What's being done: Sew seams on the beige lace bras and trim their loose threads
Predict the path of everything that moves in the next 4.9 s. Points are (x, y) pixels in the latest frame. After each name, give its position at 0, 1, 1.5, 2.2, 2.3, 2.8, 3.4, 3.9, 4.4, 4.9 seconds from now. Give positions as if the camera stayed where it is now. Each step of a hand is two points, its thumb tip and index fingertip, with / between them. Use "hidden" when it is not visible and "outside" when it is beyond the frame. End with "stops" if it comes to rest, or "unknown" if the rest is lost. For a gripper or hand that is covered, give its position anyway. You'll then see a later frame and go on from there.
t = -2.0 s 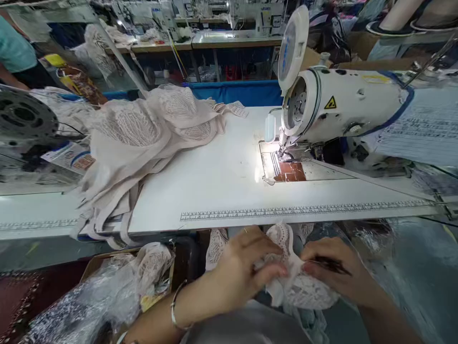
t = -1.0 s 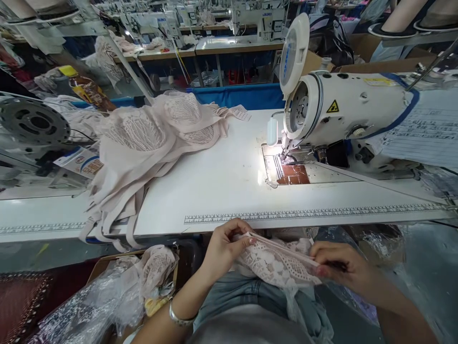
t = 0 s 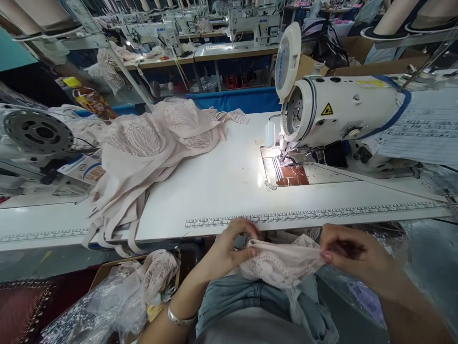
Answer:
beige lace bra: (282, 261) (285, 260) (286, 259) (287, 264) (287, 264) (286, 263) (286, 267) (290, 265) (287, 256) (273, 250)
black thread snips: (349, 248) (327, 246) (325, 244) (323, 247) (319, 248) (316, 247) (310, 243) (306, 241) (382, 254) (359, 235)
left hand: (267, 254)/(263, 242) (289, 252)/(277, 260) (288, 248)/(275, 258) (297, 240)/(286, 253) (298, 240)/(286, 253) (291, 240)/(289, 248) (296, 243)/(291, 252) (292, 241)/(283, 239) (248, 247)/(251, 246) (246, 241)/(239, 237)
right hand: (316, 247)/(324, 261) (304, 238)/(309, 251) (301, 235)/(312, 242) (300, 236)/(298, 244) (292, 242)/(295, 246) (294, 239)/(298, 249) (291, 237)/(289, 239) (288, 234)/(292, 245) (348, 243)/(344, 246) (326, 227)/(329, 227)

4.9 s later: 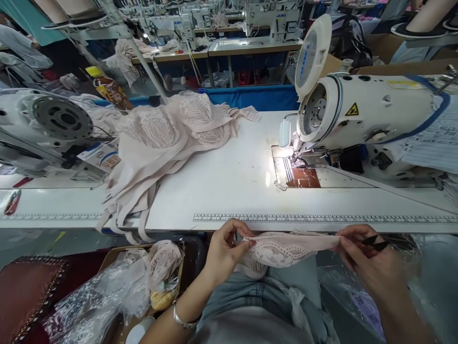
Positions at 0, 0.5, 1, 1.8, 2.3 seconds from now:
beige lace bra: (281, 250) (271, 247) (283, 259) (222, 251) (217, 243)
black thread snips: (373, 244) (366, 241) (312, 260) (278, 230) (253, 219)
left hand: (254, 239)/(247, 235) (250, 233)/(243, 232) (275, 255)/(269, 251) (181, 227)/(183, 233) (186, 217)/(189, 216)
right hand: (338, 232)/(340, 233) (334, 233)/(335, 230) (299, 246)/(293, 251) (261, 227)/(257, 233) (250, 217)/(252, 219)

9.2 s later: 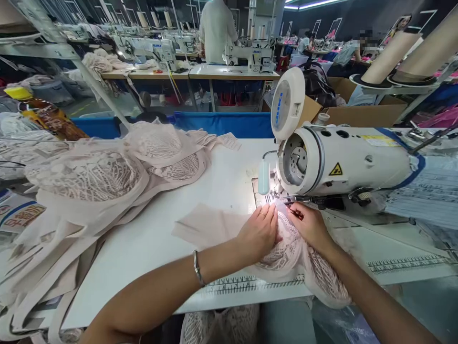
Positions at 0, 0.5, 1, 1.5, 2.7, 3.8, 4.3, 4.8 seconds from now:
beige lace bra: (297, 254) (296, 258) (296, 258) (296, 259) (287, 246) (287, 241) (285, 235) (285, 233)
black thread snips: (295, 213) (286, 223) (283, 226) (282, 225) (280, 215) (293, 227) (293, 223) (295, 222)
left hand: (282, 232)/(277, 212) (284, 238)/(279, 219) (283, 240)/(279, 213) (284, 238)/(278, 210) (265, 219)/(268, 225) (283, 234)/(271, 232) (281, 235)/(273, 222) (283, 239)/(275, 218)
right hand: (287, 209)/(293, 217) (287, 215)/(281, 216) (290, 218)/(278, 208) (291, 220)/(276, 207) (288, 211)/(277, 211) (299, 225)/(278, 207) (299, 222)/(278, 208) (300, 221)/(278, 211)

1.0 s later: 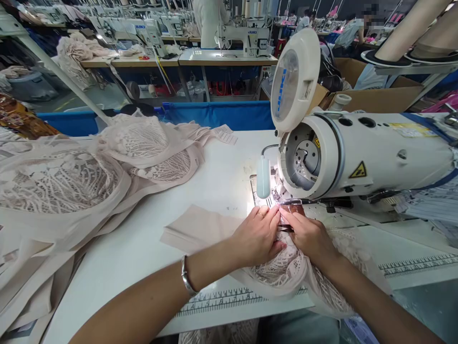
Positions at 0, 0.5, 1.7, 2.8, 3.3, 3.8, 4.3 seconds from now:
beige lace bra: (301, 266) (301, 266) (291, 252) (290, 245) (288, 239) stops
black thread snips: (286, 228) (284, 228) (282, 216) (296, 229) (297, 224) (298, 222) (309, 222)
left hand: (286, 244)/(281, 214) (286, 242)/(280, 210) (266, 222)/(269, 229) (286, 240)/(273, 236) (284, 241)/(274, 224) (286, 246)/(276, 220) (289, 250)/(274, 224)
right hand: (294, 220)/(280, 209) (294, 221)/(277, 207) (290, 211)/(279, 212) (303, 227)/(280, 207) (302, 223)/(279, 208) (303, 221)/(279, 210) (303, 223)/(294, 212)

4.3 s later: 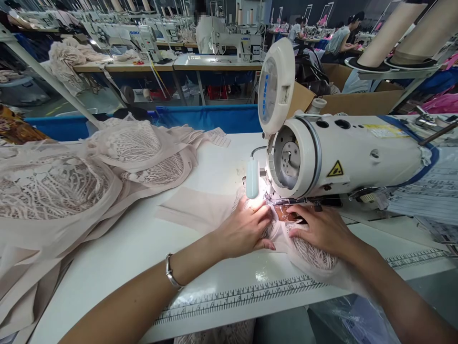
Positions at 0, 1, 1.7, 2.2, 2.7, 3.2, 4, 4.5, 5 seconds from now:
beige lace bra: (282, 237) (281, 231) (275, 221) (274, 222) (273, 223) (273, 228) (262, 224) (265, 229) (255, 224)
black thread snips: (301, 222) (296, 226) (292, 221) (291, 221) (288, 214) (292, 222) (286, 223) (293, 224) (291, 229)
left hand: (279, 249)/(266, 225) (278, 245)/(269, 219) (256, 220)/(265, 220) (252, 211)/(260, 214) (258, 214)/(259, 217) (265, 229)/(270, 211) (254, 209)/(264, 206) (273, 233)/(272, 235) (268, 222)/(266, 223)
right hand: (295, 223)/(286, 212) (304, 222)/(275, 213) (298, 220)/(273, 209) (296, 220)/(277, 209) (282, 215)/(288, 215) (298, 220)/(275, 210) (291, 218)/(273, 208) (297, 220)/(275, 212) (297, 218)/(273, 214)

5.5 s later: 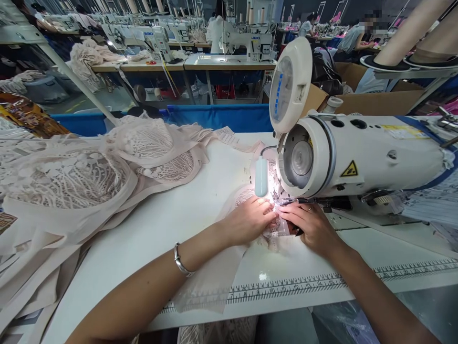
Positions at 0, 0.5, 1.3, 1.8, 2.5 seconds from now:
beige lace bra: (258, 216) (258, 210) (256, 203) (254, 199) (250, 192)
left hand: (275, 220)/(273, 220) (276, 222)/(270, 217) (269, 218)/(269, 220) (271, 222)/(278, 224) (265, 213)/(275, 213)

